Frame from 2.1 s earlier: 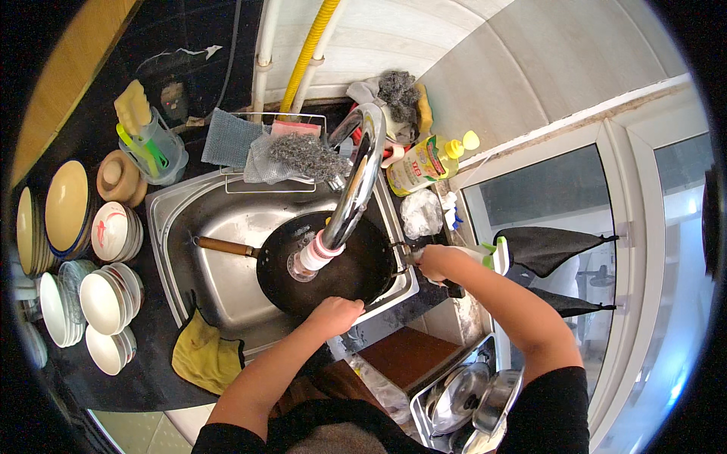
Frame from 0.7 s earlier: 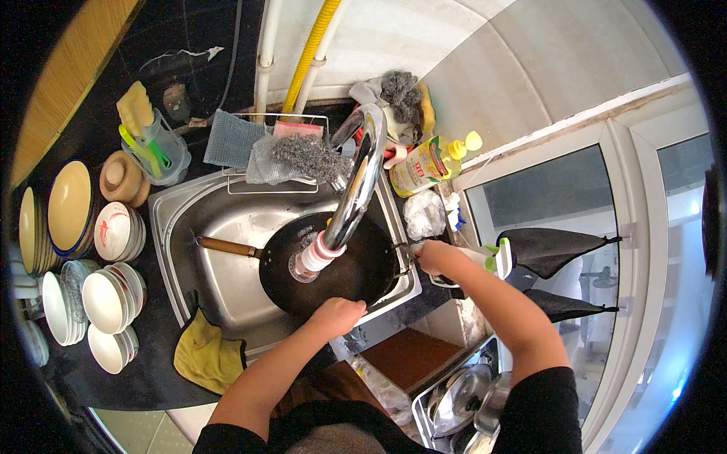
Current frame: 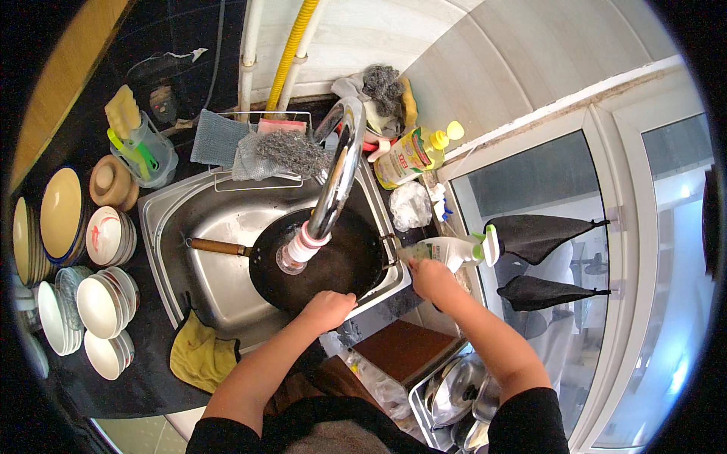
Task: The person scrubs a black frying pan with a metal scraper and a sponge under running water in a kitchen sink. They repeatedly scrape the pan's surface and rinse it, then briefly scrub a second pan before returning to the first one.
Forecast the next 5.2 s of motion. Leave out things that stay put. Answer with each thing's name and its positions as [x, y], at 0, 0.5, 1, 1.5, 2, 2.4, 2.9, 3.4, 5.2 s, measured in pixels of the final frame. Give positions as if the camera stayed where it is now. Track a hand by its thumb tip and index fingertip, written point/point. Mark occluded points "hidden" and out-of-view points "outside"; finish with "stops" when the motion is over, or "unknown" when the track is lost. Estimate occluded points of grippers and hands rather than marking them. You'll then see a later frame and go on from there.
metal scraper with black and yellow handle: [413, 261] [412, 262] [410, 260] [413, 261] [411, 264] [407, 257] [406, 243] [409, 251] [399, 272]
left hand: [355, 306]/[344, 306] [354, 306]/[344, 306] [353, 306]/[343, 306] [355, 306]/[345, 305] [354, 306]/[344, 306] [353, 307]/[343, 306] [358, 307]/[347, 306] [355, 307]/[345, 307] [345, 304]/[328, 303]
right hand: [410, 263]/[419, 274] [409, 267]/[412, 271] [410, 269]/[410, 270] [416, 272]/[413, 270] [412, 268]/[411, 268] [411, 269]/[409, 265] [414, 262]/[413, 257] [410, 265]/[404, 257] [396, 272]/[390, 282]

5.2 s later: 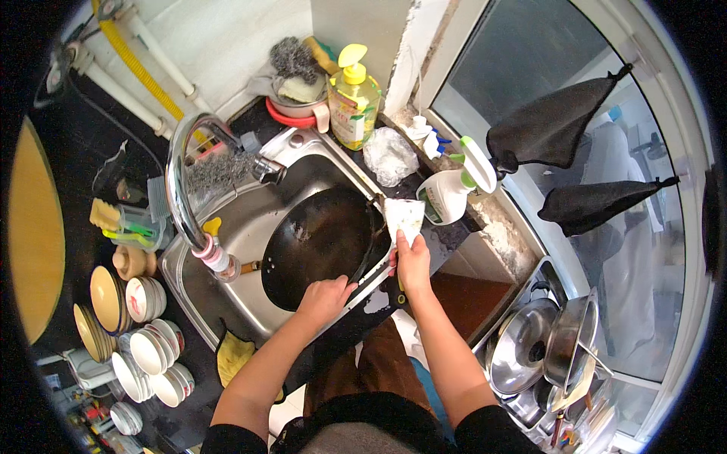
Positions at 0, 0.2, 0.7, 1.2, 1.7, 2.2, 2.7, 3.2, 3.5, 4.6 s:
black wok with wooden handle: [318, 247] [320, 246] [323, 243] [324, 244] [325, 243] [324, 242] [323, 244] [324, 243] [324, 244] [333, 246]
metal scraper with black and yellow handle: [403, 234] [398, 277] [391, 252] [385, 262] [395, 246] [393, 245] [394, 249] [399, 241] [392, 240] [387, 216]
left hand: [356, 287]/[340, 291] [357, 285]/[340, 287] [365, 268]/[348, 273] [363, 271]/[348, 275] [363, 270]/[348, 275] [362, 270]/[349, 273] [362, 270]/[347, 275] [364, 270]/[349, 275] [361, 269]/[347, 274] [356, 270]/[337, 273]
right hand: [397, 235]/[399, 248] [388, 282]/[413, 250] [384, 262]/[390, 239] [379, 273]/[382, 253] [388, 257]/[392, 236] [386, 253]/[390, 233] [389, 262]/[392, 241] [394, 243]/[390, 231] [390, 247]/[388, 232] [386, 224]/[384, 215]

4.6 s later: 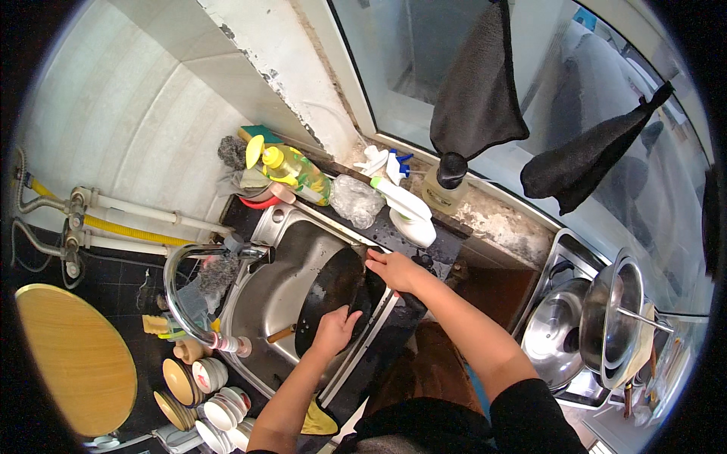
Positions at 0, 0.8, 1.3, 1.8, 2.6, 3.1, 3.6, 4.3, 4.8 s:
black wok with wooden handle: [334, 297] [326, 325] [318, 327] [309, 334] [293, 345] [312, 350] [314, 352] [313, 348] [314, 346]
metal scraper with black and yellow handle: [370, 257] [376, 265] [345, 265] [308, 272] [301, 312] [351, 312] [360, 304] [407, 333] [390, 321]
left hand: [359, 313]/[346, 319] [339, 356]/[324, 360] [340, 364]/[325, 368] [310, 369]/[302, 375] [329, 388]/[316, 391] [355, 386]/[343, 383] [381, 349]/[371, 349] [377, 349]/[375, 352] [389, 348]/[383, 354]
right hand: [367, 266]/[370, 254] [367, 291]/[371, 245] [341, 286]/[338, 244] [313, 299]/[300, 251] [317, 327]/[283, 302] [361, 324]/[335, 302] [375, 320]/[347, 290] [412, 351]/[400, 323] [391, 333]/[395, 310]

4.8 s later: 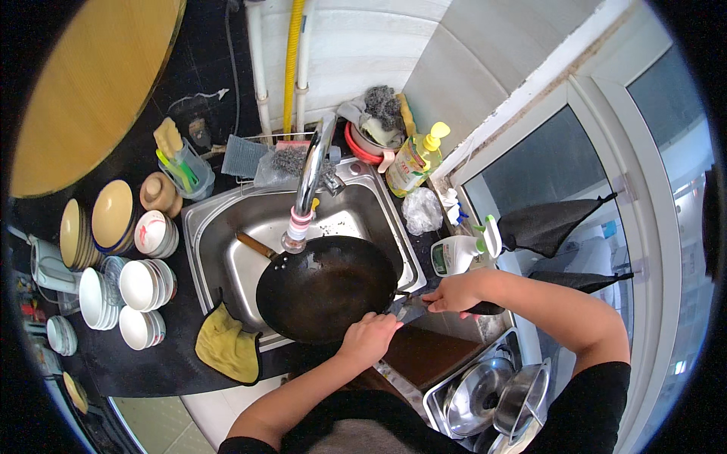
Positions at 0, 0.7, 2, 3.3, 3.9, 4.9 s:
metal scraper with black and yellow handle: [421, 305] [424, 297] [422, 292] [414, 288] [418, 253] [424, 279]
right hand: [428, 312]/[422, 301] [431, 306]/[429, 297] [429, 296]/[431, 291] [420, 297]/[418, 289] [427, 271]/[417, 255] [440, 282]/[430, 279]

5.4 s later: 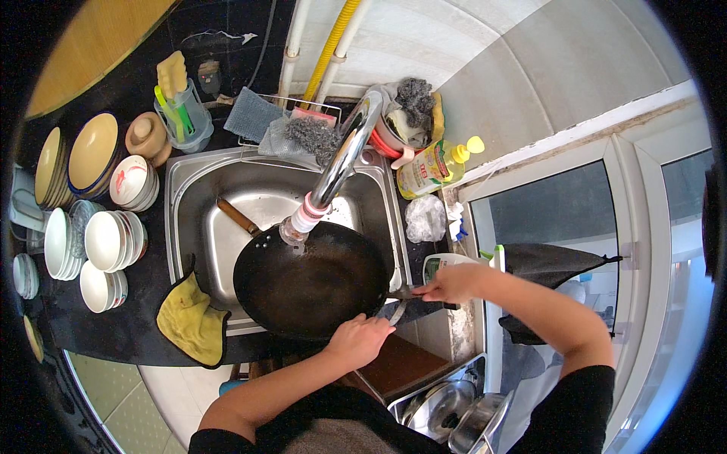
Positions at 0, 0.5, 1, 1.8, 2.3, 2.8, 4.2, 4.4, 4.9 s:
metal scraper with black and yellow handle: [411, 294] [410, 291] [411, 290] [406, 288] [418, 290] [416, 283] [428, 264] [455, 283] [391, 322]
left hand: [392, 332]/[377, 334] [392, 333]/[376, 335] [388, 333]/[373, 335] [386, 329]/[370, 333] [388, 329]/[372, 332] [389, 329]/[376, 330] [396, 323]/[385, 324] [393, 321]/[383, 321] [361, 316]/[359, 313]
right hand: [426, 300]/[419, 297] [425, 300]/[416, 296] [423, 304]/[415, 295] [410, 303]/[403, 291] [428, 301]/[420, 293] [430, 290]/[428, 288] [451, 278]/[442, 255] [457, 305]/[466, 289] [389, 325]/[384, 327]

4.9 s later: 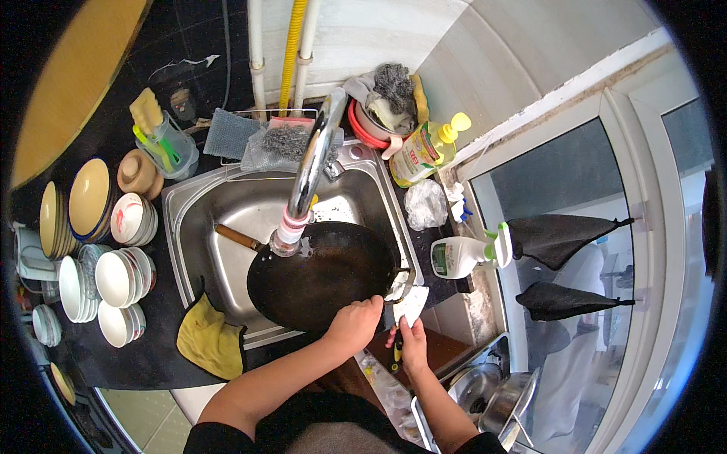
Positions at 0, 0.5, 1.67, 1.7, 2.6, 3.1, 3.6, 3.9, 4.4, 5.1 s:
metal scraper with black and yellow handle: [406, 314] [396, 305] [399, 306] [399, 305] [397, 299] [402, 296] [405, 295] [413, 298] [398, 297] [407, 290]
right hand: [404, 318]/[400, 320] [393, 307]/[390, 310] [397, 308]/[392, 310] [397, 306]/[392, 308] [392, 302]/[390, 302] [396, 298]/[393, 298] [401, 297]/[397, 302] [403, 300]/[400, 303] [401, 298]/[395, 300] [408, 291]/[404, 298]

